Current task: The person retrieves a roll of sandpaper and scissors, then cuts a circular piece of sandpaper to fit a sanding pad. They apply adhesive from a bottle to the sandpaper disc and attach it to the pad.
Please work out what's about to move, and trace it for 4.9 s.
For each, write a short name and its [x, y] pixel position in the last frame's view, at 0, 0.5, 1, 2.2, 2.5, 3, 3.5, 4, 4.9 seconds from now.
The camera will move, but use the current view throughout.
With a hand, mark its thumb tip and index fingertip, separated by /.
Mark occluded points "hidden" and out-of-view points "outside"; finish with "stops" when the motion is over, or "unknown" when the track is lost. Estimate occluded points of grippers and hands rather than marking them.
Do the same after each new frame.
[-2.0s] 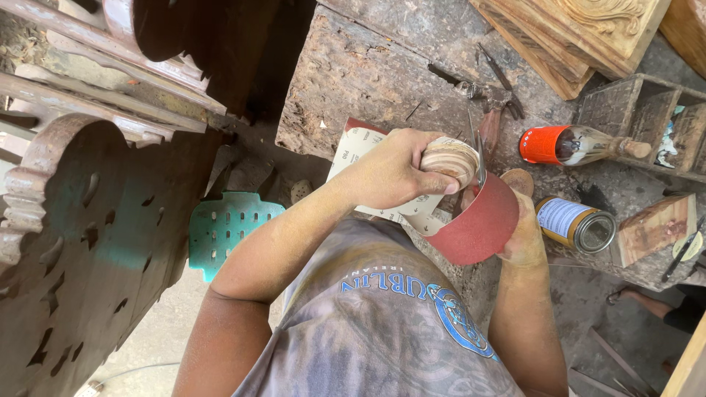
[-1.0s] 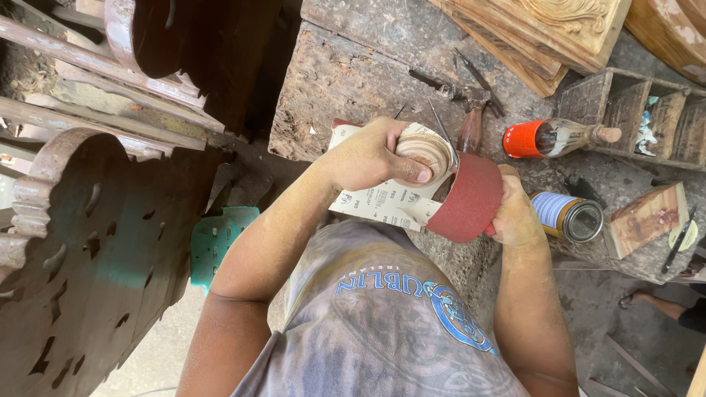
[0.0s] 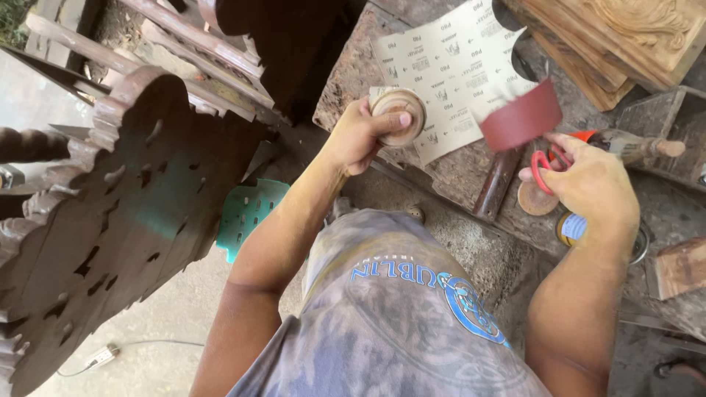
red sandpaper sheet with printed backing: [458, 77] [459, 88] [457, 111] stops
red-handled scissors: [537, 154] [510, 212] [502, 171] [460, 169] [442, 184] [442, 189] [446, 189] [454, 189] [452, 186]
round sanding pad with yellow face: [397, 116] [408, 126] [391, 128] [401, 153] [404, 158] [406, 165] [412, 171] [413, 172] [414, 178]
cut sandpaper disc: [386, 94] [383, 100] [379, 107] [407, 118] [415, 124] [415, 129] [424, 137] hidden hidden
left hand: [405, 115]/[408, 103] [419, 138]/[421, 111] [405, 138]/[397, 117] [401, 158]/[402, 126] [402, 165]/[409, 131] [401, 171]/[411, 135] [409, 179]/[419, 142] [418, 181]/[423, 149] [419, 186]/[425, 154]
right hand: [523, 176]/[550, 138] [527, 251]/[499, 215] [493, 198]/[491, 167] [443, 209]/[448, 167] [421, 236]/[435, 172] [417, 250]/[437, 169] [429, 253]/[437, 175] [453, 228]/[439, 179] [448, 222]/[442, 181]

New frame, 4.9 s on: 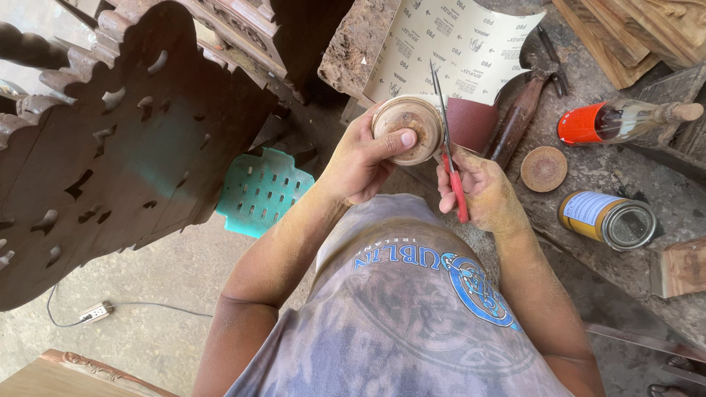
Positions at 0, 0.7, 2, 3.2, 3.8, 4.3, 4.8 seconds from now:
red-handled scissors: [448, 152] [455, 156] [463, 171] [459, 183] [562, 141] [507, 73] [483, 31]
round sanding pad with yellow face: [407, 130] [410, 139] [415, 159] [416, 182] [395, 148] [393, 155] [391, 77]
yellow tin can with blue label: [607, 221] [607, 221] [607, 221] [607, 221] [607, 221] [607, 221] [603, 243]
left hand: [411, 135]/[421, 107] [415, 147]/[423, 116] [419, 176]/[436, 146] [413, 204]/[435, 174] [395, 155]/[400, 131] [389, 162]/[390, 139] [391, 86]/[387, 58]
right hand: [441, 189]/[438, 146] [453, 190]/[443, 157] [471, 199]/[454, 162] [476, 212]/[454, 180] [543, 165]/[560, 149] [516, 111]/[529, 90] [577, 243]/[641, 244]

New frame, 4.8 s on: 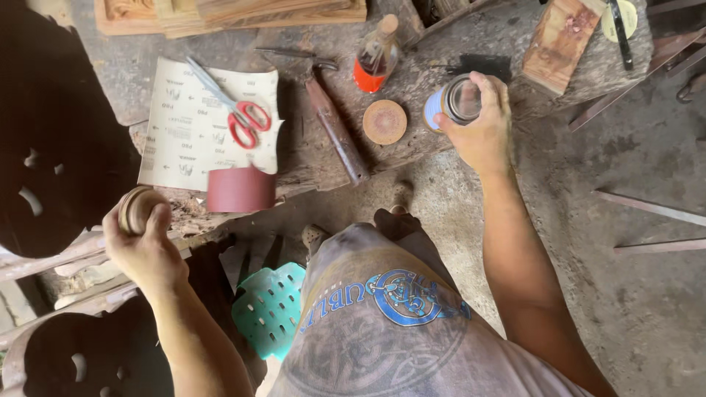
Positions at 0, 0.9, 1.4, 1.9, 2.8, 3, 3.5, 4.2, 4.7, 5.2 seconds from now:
round sanding pad with yellow face: [141, 210] [307, 203] [271, 217] [324, 135] [350, 134] stops
cut sandpaper disc: hidden hidden hidden [325, 130] [353, 118] [353, 118] [353, 118] [353, 118] [344, 119] [371, 169]
glass adhesive bottle with red label: [376, 61] [376, 61] [376, 61] [373, 98] [406, 159] [412, 171] [416, 175] [472, 170] [448, 153] [403, 156]
wooden bottle stopper: [388, 24] [388, 24] [388, 24] [399, 57] [366, 146] [367, 151] [363, 153] [275, 67] [304, 97] [304, 97]
yellow tin can with blue label: [455, 104] [470, 48] stops
flat brown wooden disc: [385, 121] [333, 139] [267, 139] stops
left hand: [164, 203]/[138, 191] [320, 206]/[305, 191] [283, 226]/[273, 212] [331, 154]/[327, 123] [365, 159]/[366, 140] [364, 166]/[367, 144] [361, 169]/[363, 149] [291, 74]/[283, 52] [342, 119]/[333, 114] [361, 166]/[363, 163]
right hand: [439, 123]/[477, 75] [351, 156]/[348, 132] [341, 107]/[358, 60] [352, 124]/[371, 76] [409, 183]/[406, 137] [425, 196]/[413, 145] [435, 206]/[420, 156] [471, 196]/[466, 154] [450, 182]/[444, 135] [416, 180]/[397, 136]

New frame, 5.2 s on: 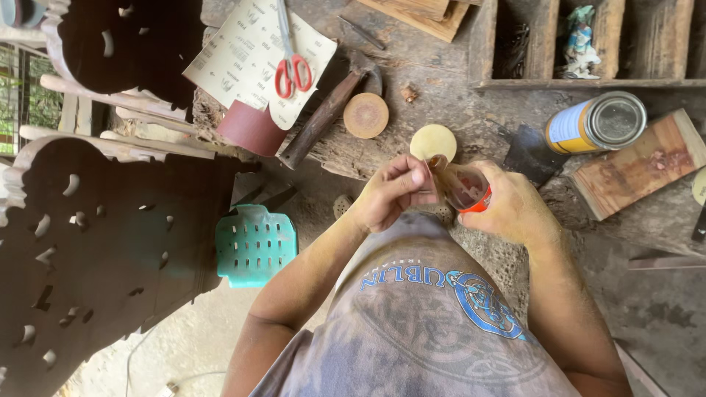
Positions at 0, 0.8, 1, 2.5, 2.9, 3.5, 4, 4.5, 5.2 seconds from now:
cut sandpaper disc: [431, 180] [387, 170] [389, 165] [384, 160] [380, 163] [384, 166] [381, 163] [397, 164] [398, 164]
glass adhesive bottle with red label: [463, 187] [452, 181] [450, 181] [440, 177] [441, 179] [450, 179] [444, 186] [446, 184] [457, 181]
left hand: [421, 175]/[423, 174] [381, 162]/[400, 154] [380, 160]/[403, 151] [378, 152]/[399, 143] [373, 152]/[397, 145] [377, 153]/[398, 148] [375, 153]/[394, 147] [391, 159]/[407, 153] [389, 162]/[406, 152]
right hand: [463, 216]/[468, 167] [468, 200]/[463, 152] [472, 194]/[460, 151] [446, 201]/[443, 144] [450, 200]/[445, 144] [458, 204]/[454, 149] [452, 210]/[446, 154] [452, 208]/[448, 154] [458, 210]/[458, 158]

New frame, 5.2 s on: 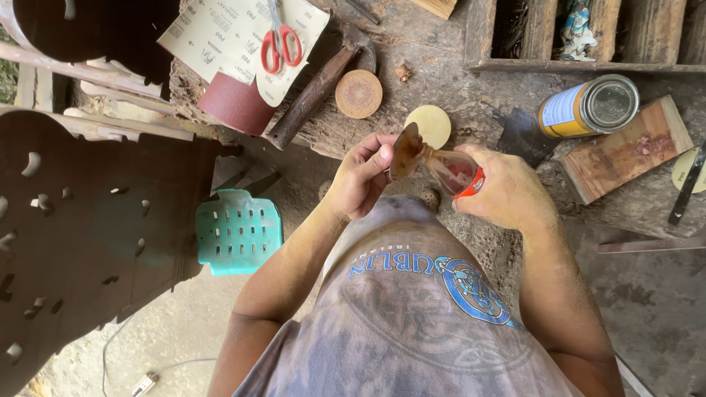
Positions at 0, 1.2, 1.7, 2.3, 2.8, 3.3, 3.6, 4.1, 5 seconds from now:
cut sandpaper disc: [406, 151] [411, 144] [413, 143] [418, 143] [406, 147] [419, 147] [413, 151] [383, 130] [313, 138]
glass adhesive bottle with red label: [456, 173] [450, 171] [449, 171] [450, 174] [459, 173] [455, 173] [455, 178] [508, 139] [496, 92]
left hand: [389, 151]/[405, 142] [405, 157]/[411, 139] [403, 163]/[408, 139] [402, 154]/[412, 137] [393, 151]/[406, 139] [411, 163]/[418, 145] [418, 168]/[418, 144] [364, 127]/[382, 118] [278, 142]/[308, 125]
right hand: [456, 203]/[457, 149] [443, 200]/[447, 150] [436, 205]/[441, 152] [441, 206]/[448, 152] [446, 206]/[453, 151] [443, 205]/[451, 154] [443, 210]/[452, 155] [476, 168]/[510, 120] [441, 146]/[450, 132]

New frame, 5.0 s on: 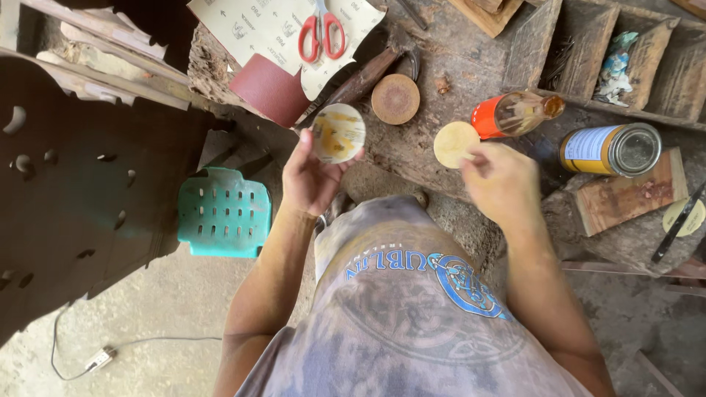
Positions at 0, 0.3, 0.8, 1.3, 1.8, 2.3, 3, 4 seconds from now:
round sanding pad with yellow face: [457, 144] [457, 144] [457, 144] [457, 144] [457, 144] [457, 144] [482, 148] [321, 175]
cut sandpaper disc: [338, 132] [331, 131] [349, 136] [380, 136] [376, 140] [372, 139] [380, 142] [338, 180]
glass adhesive bottle with red label: [511, 115] [511, 115] [511, 115] [511, 115] [511, 115] [515, 73] [297, 68] [297, 68]
wooden bottle stopper: [442, 84] [488, 89] [585, 99] [590, 117] [578, 117] [534, 67] [295, 30] [295, 30]
left hand: [302, 131]/[333, 117] [293, 129]/[327, 113] [316, 127]/[347, 119] [349, 123]/[377, 121] [345, 130]/[373, 126] [336, 132]/[369, 128] [346, 134]/[378, 127] [307, 179]/[329, 165]
right hand: [464, 160]/[475, 148] [458, 80]/[470, 63] [582, 98]/[597, 103] [580, 116]/[599, 129] [536, 141]/[594, 112] [484, 98]/[531, 74] [476, 154]/[492, 142] [356, 186]/[353, 141]

